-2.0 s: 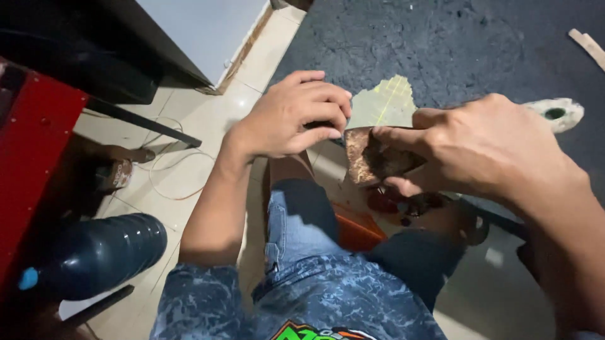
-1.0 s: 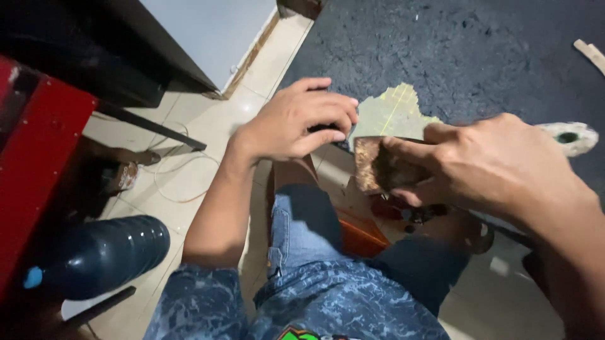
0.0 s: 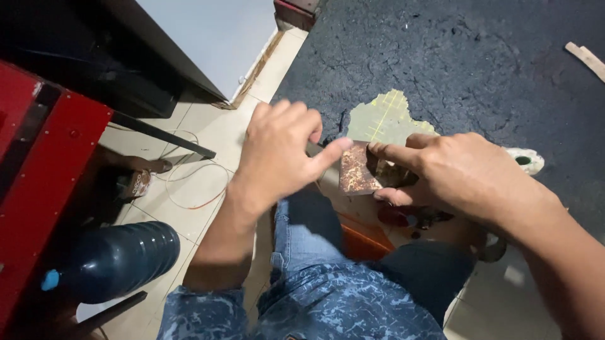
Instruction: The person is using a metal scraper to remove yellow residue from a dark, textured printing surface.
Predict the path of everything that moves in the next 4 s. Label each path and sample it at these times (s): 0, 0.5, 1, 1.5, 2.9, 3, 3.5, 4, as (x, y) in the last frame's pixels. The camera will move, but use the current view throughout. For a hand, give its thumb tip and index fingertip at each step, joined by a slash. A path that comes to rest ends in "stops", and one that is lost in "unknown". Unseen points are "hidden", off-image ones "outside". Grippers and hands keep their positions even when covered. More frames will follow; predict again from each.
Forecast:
left hand: (346, 138)/(314, 142) (340, 130)/(321, 150) (325, 139)/(352, 135) (333, 151)/(340, 151) (338, 148)/(335, 146) stops
right hand: (382, 195)/(374, 144) (385, 195)/(374, 145) (390, 195)/(381, 145) (397, 205)/(386, 155) (394, 195)/(385, 144) (392, 196)/(391, 143) (388, 192)/(377, 142) (399, 194)/(386, 143)

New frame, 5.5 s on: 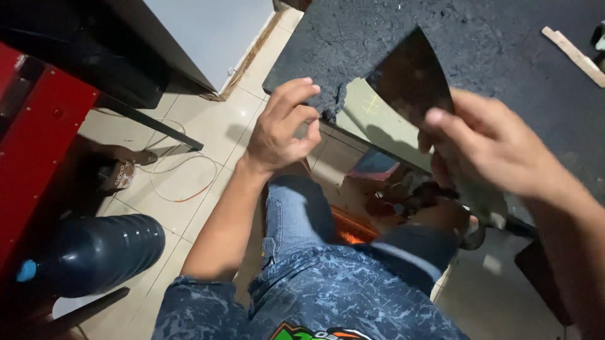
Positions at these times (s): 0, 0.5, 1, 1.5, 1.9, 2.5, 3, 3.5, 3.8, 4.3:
rusty metal scraper with whitish handle: (425, 99) (375, 176) (374, 169) (377, 172) (375, 168) (368, 164) (379, 165) (374, 151) (371, 148) (368, 144)
left hand: (318, 120)/(318, 115) (334, 118)/(326, 120) (314, 126)/(319, 122) (328, 124)/(351, 97) (343, 121)/(341, 121) (337, 122)/(337, 119) (334, 126)/(335, 117) (323, 118)/(329, 106) (334, 120)/(339, 110) (334, 123)/(338, 107)
right hand: (426, 120)/(422, 136) (390, 171)/(361, 179) (387, 164)/(358, 163) (385, 166)/(357, 159) (387, 162)/(359, 156) (379, 160)/(356, 182) (396, 176)/(371, 160) (417, 168)/(373, 131) (405, 173)/(374, 128) (404, 164)/(368, 125)

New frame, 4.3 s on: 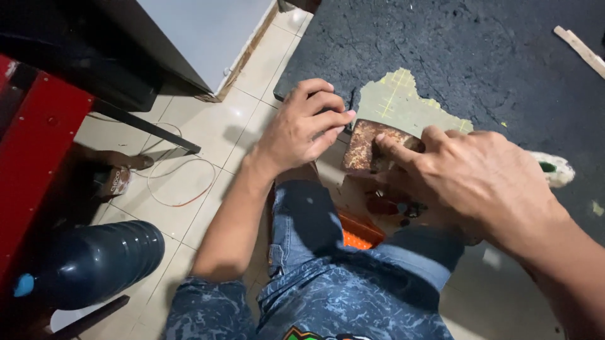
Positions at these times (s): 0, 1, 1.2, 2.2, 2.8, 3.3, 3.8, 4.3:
rusty metal scraper with whitish handle: (384, 152) (415, 122) (418, 98) (389, 117) (389, 111) (423, 79) (417, 104) (374, 138)
left hand: (347, 130)/(351, 114) (338, 123)/(352, 116) (339, 126)/(353, 116) (341, 124)/(332, 127) (338, 128)/(336, 121) (330, 111)/(334, 107) (355, 120)/(333, 125) (351, 112)/(327, 131)
right hand: (422, 172)/(383, 133) (428, 160)/(418, 105) (437, 135)/(427, 84) (421, 140)/(398, 98) (394, 133)/(405, 108) (430, 111)/(453, 82) (429, 135)/(425, 93) (413, 148)/(384, 129)

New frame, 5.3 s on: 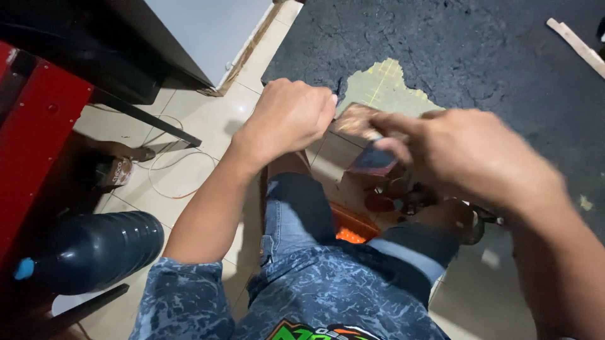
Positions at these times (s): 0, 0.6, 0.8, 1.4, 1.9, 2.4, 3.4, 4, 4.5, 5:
rusty metal scraper with whitish handle: (369, 125) (384, 114) (371, 143) (357, 135) (362, 114) (368, 108) (369, 113) (370, 113) (386, 118) (368, 111)
left hand: (331, 97)/(312, 119) (339, 100)/(321, 115) (338, 99)/(317, 118) (334, 101)/(314, 112) (337, 98)/(319, 111) (340, 97)/(323, 120) (337, 97)/(330, 47) (352, 110)/(320, 105) (336, 95)/(321, 104) (333, 101)/(314, 111)
right hand: (381, 155)/(375, 117) (398, 144)/(386, 104) (416, 155)/(373, 126) (387, 148)/(357, 115) (379, 136)/(373, 108) (386, 120)/(386, 109) (375, 142)/(372, 112) (382, 145)/(374, 106) (397, 147)/(393, 107) (392, 126)/(383, 107)

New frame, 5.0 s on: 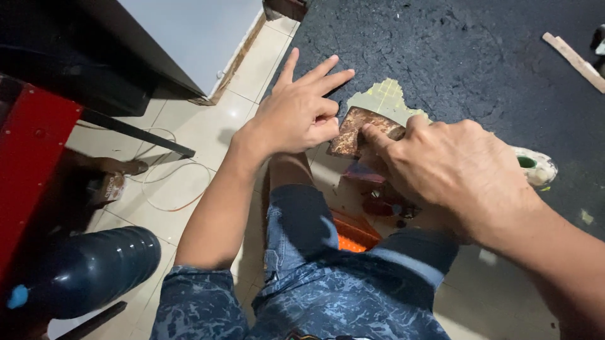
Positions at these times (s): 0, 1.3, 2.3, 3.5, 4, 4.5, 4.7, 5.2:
rusty metal scraper with whitish handle: (370, 135) (384, 141) (371, 142) (371, 132) (374, 131) (374, 131) (373, 130) (366, 128)
left hand: (333, 123)/(314, 133) (344, 122)/(327, 124) (344, 117)/(324, 121) (340, 116)/(321, 126) (338, 113)/(318, 125) (339, 117)/(321, 129) (339, 118)/(324, 130) (338, 113)/(321, 128)
right hand: (396, 151)/(385, 130) (391, 173)/(386, 135) (386, 177)/(374, 138) (379, 156)/(392, 138) (425, 131)/(370, 108) (421, 136)/(395, 123) (419, 137)/(379, 117) (378, 156)/(378, 125)

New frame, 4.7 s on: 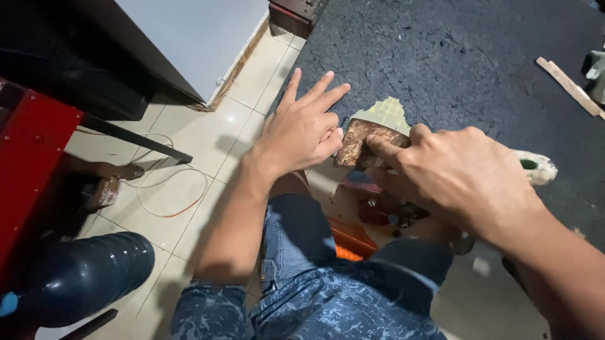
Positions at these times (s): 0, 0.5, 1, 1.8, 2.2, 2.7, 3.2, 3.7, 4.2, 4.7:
rusty metal scraper with whitish handle: (374, 146) (368, 145) (381, 161) (365, 166) (362, 164) (367, 161) (389, 156) (381, 147) (377, 148) (374, 145)
left hand: (341, 134)/(325, 144) (340, 129)/(323, 143) (352, 139)/(319, 132) (341, 132)/(330, 129) (341, 131)/(330, 128) (340, 129)/(329, 128) (346, 132)/(319, 133) (345, 127)/(319, 67) (341, 119)/(320, 69) (347, 126)/(361, 88)
right hand: (419, 155)/(380, 134) (380, 173)/(380, 143) (412, 181)/(391, 148) (407, 187)/(377, 154) (401, 184)/(374, 154) (380, 193)/(374, 155) (399, 186)/(398, 150) (389, 183)/(387, 136) (399, 166)/(375, 130) (395, 173)/(368, 134)

